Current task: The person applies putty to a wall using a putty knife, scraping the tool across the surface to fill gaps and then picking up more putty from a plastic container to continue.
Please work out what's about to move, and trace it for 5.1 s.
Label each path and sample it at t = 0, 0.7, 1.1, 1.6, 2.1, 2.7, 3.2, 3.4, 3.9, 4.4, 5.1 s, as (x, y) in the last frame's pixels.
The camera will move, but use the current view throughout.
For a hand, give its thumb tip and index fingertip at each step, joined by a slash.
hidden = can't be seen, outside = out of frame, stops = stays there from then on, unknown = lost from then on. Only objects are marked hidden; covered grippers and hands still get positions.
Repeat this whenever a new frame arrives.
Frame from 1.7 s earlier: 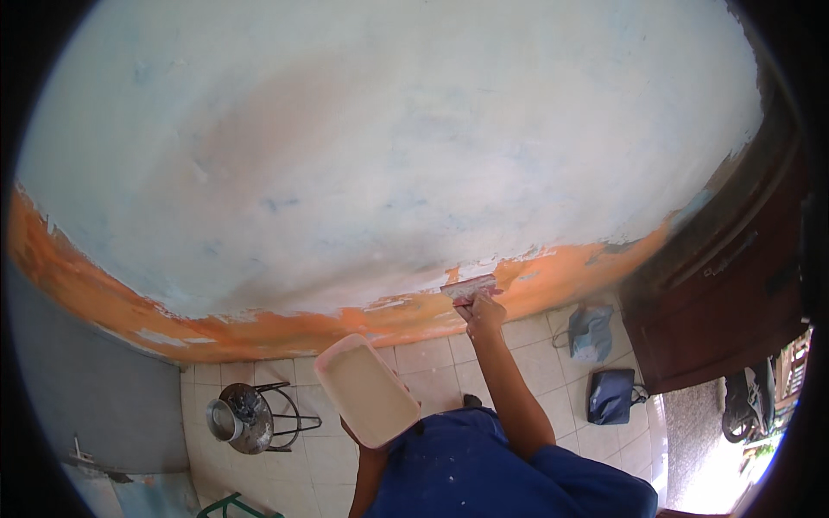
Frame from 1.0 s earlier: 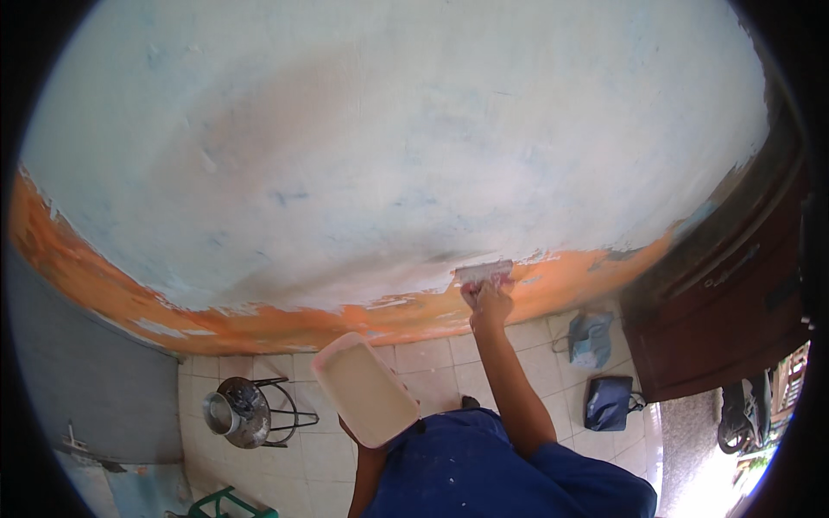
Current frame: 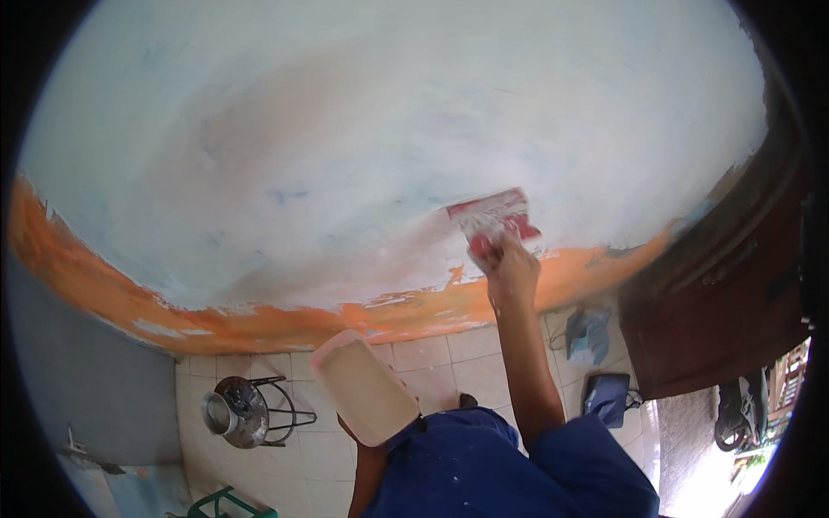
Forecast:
red putty knife: (492, 219) (474, 236) (482, 299) (536, 222) (518, 228) (530, 259) (595, 181) (567, 265) (537, 208) (563, 160) (492, 262)
pink plastic putty container: (365, 388) (366, 392) (365, 390) (370, 390) (372, 392) (387, 386) (392, 385) (400, 383) (400, 391) (396, 392) (379, 395)
left hand: (342, 395)/(378, 369) (343, 400)/(377, 371) (342, 403)/(374, 370) (346, 400)/(383, 373) (350, 402)/(386, 375) (370, 395)/(392, 372) (373, 396)/(396, 371) (376, 397)/(399, 372) (376, 403)/(401, 374) (370, 407)/(395, 376) (347, 416)/(374, 382)
right hand: (498, 236)/(490, 238) (473, 229)/(467, 232) (483, 293)/(478, 298) (540, 242)/(529, 246) (522, 219)/(519, 222) (535, 261)/(532, 263) (604, 210)/(595, 205) (576, 288)/(572, 281) (543, 196)/(537, 202) (565, 194)/(558, 184) (490, 262)/(488, 269)

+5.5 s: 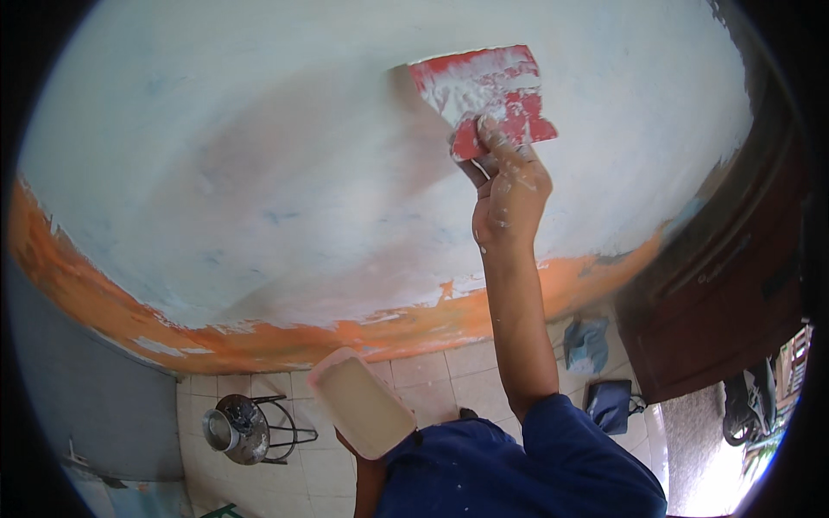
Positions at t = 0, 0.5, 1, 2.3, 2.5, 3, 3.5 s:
red putty knife: (484, 96) (447, 328) (472, 93) (491, 210) (557, 203) (492, 256) (504, 271)
pink plastic putty container: (363, 404) (347, 405) (331, 401) (323, 403) (324, 403) (350, 391) (366, 393)
left hand: (338, 416)/(364, 386) (315, 420)/(342, 396) (310, 409)/(336, 390) (306, 408)/(337, 388) (305, 409)/(334, 389) (332, 398)/(367, 379) (346, 403)/(384, 377)
right hand: (491, 130)/(485, 126) (443, 329)/(445, 329) (471, 122)/(466, 124) (483, 238)/(484, 242) (552, 228)/(548, 231) (492, 275)/(483, 275) (502, 273)/(499, 277)

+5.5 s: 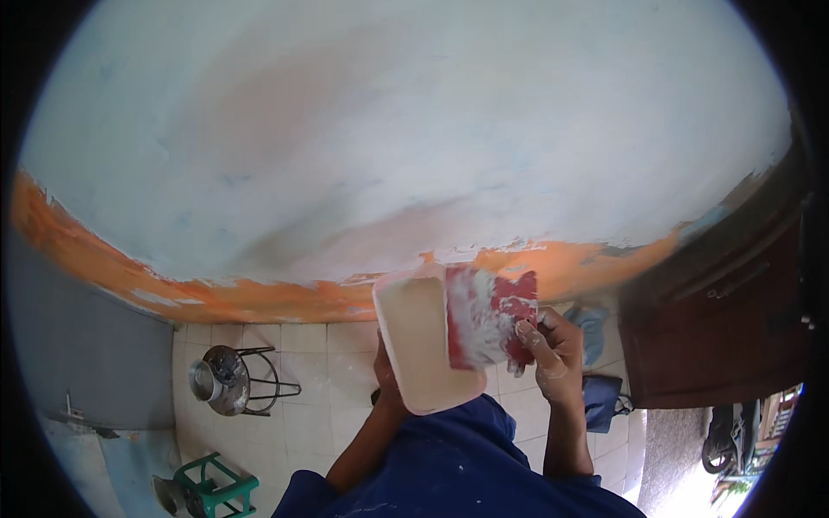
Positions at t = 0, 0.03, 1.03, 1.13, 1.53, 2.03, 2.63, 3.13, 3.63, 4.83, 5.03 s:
red putty knife: (490, 317) (483, 325) (428, 342) (438, 340) (459, 349) (451, 357) (485, 335) (543, 316) (550, 311) (648, 54) (628, 119)
pink plastic putty container: (425, 341) (425, 342) (415, 351) (416, 351) (420, 350) (420, 350) (442, 347) (487, 331) (501, 339) (557, 329) (543, 338)
left hand: (391, 335)/(416, 318) (394, 333)/(419, 316) (363, 343)/(404, 322) (364, 342)/(404, 320) (374, 342)/(402, 324) (370, 345)/(404, 327) (411, 345)/(428, 324) (470, 328)/(481, 309) (468, 328)/(496, 310) (564, 340)/(552, 296) (549, 354)/(534, 307)
right hand: (524, 326)/(516, 326) (518, 330)/(511, 331) (446, 354)/(446, 342) (459, 356)/(462, 347) (489, 370)/(497, 365) (480, 367)/(486, 366) (506, 352)/(504, 333) (555, 341)/(549, 322) (568, 331)/(558, 314) (638, 104)/(644, 71) (639, 167)/(648, 131)

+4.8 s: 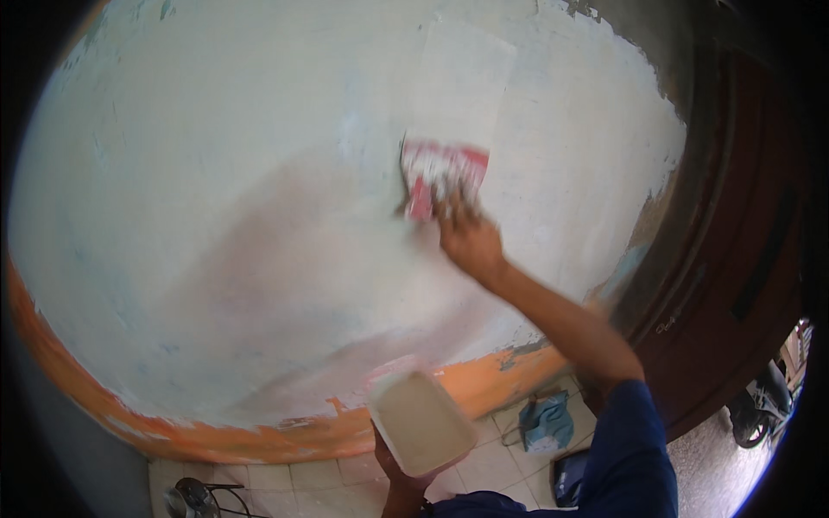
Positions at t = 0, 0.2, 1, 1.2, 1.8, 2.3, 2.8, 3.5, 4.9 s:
red putty knife: (443, 174) (426, 241) (445, 222) (449, 188) (456, 197) (463, 195) (439, 290) (445, 218) (429, 337)
pink plastic putty container: (421, 421) (402, 429) (382, 447) (388, 447) (392, 454) (388, 455) stops
left hand: (419, 427)/(418, 398) (395, 436)/(399, 408) (367, 460)/(379, 432) (390, 460)/(385, 434) (377, 458)/(387, 439) (424, 472)/(381, 447) (373, 459)/(375, 440) (377, 468)/(373, 438) (359, 456)/(369, 435)
right hand: (449, 220)/(441, 191) (456, 272)/(441, 243) (476, 259)/(456, 236) (457, 234)/(448, 205) (465, 243)/(455, 212) (481, 239)/(469, 208) (468, 323)/(450, 304) (477, 256)/(456, 232) (445, 356)/(428, 332)

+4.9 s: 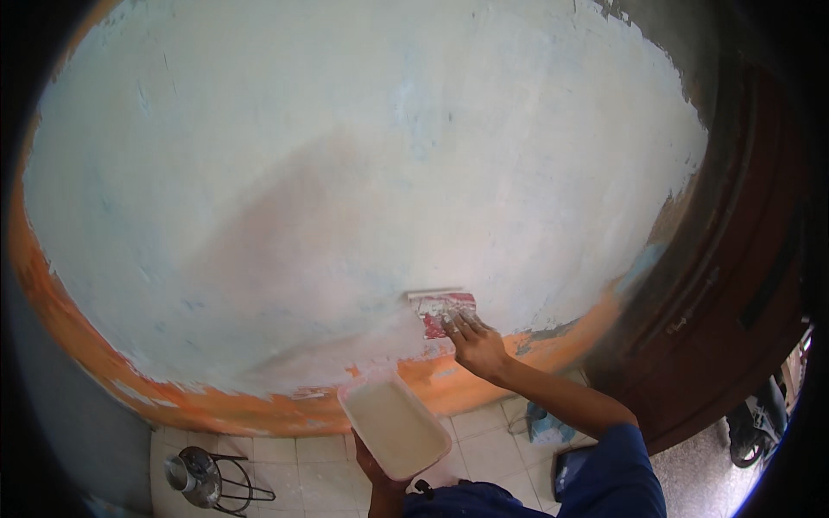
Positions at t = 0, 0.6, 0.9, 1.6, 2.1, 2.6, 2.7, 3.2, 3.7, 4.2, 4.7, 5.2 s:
red putty knife: (446, 313) (439, 244) (420, 197) outside (430, 222) (454, 75) (474, 9) (437, 96) (402, 240) (440, 126) (436, 150) (401, 267)
left hand: (368, 427)/(379, 407) (408, 440)/(381, 409) (386, 438)/(377, 409) (389, 433)/(367, 408) (370, 432)/(376, 409) (361, 428)/(381, 406) (356, 431)/(375, 409) (379, 427)/(383, 403) (385, 443)/(390, 413) (390, 448)/(375, 415) (370, 445)/(380, 415) (353, 442)/(370, 414)
right hand: (460, 334)/(445, 308) (453, 286)/(442, 261) (477, 213)/(459, 202) outside (451, 269)/(437, 244) (503, 70)/(493, 59) (529, 3)/outside (454, 149)/(442, 129) (434, 271)/(418, 251) (456, 175)/(453, 162) (478, 199)/(476, 176) (434, 292)/(420, 278)

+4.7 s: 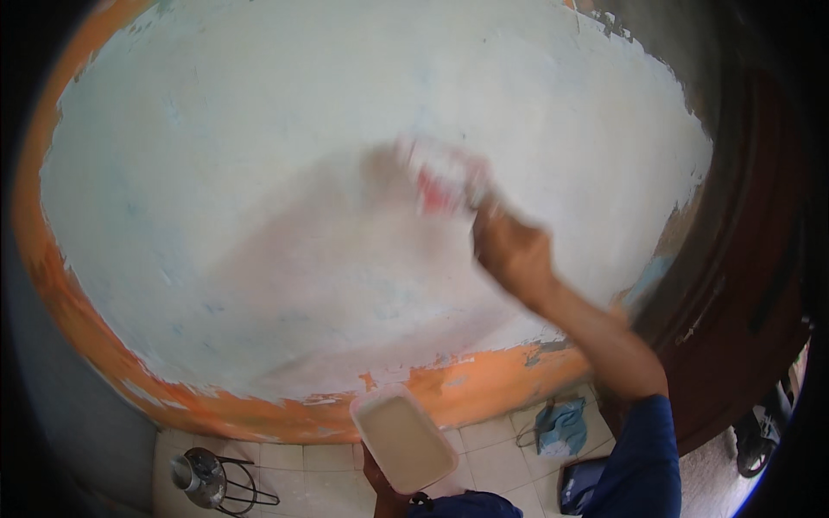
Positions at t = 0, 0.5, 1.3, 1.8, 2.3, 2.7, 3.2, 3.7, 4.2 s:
red putty knife: (444, 175) (414, 280) (405, 200) (423, 272) (538, 233) (487, 405) (527, 407) (509, 410) (480, 421)
pink plastic putty container: (404, 439) (395, 436) (383, 434) (394, 434) (393, 437) (437, 435) (493, 426) (506, 425) (489, 433)
left hand: (378, 445)/(389, 418) (362, 442)/(380, 417) (387, 441)/(366, 417) (378, 439)/(379, 419) (364, 434)/(385, 412) (406, 419)/(426, 404) (455, 425)/(478, 412) (466, 426)/(491, 406) (452, 434)/(473, 419)
right hand: (483, 219)/(480, 199) (444, 304)/(432, 291) (452, 242)/(439, 216) (452, 305)/(442, 290) (554, 273)/(557, 264) (509, 412)/(494, 401) (542, 406)/(539, 390) (530, 422)/(521, 382) (488, 437)/(487, 396)

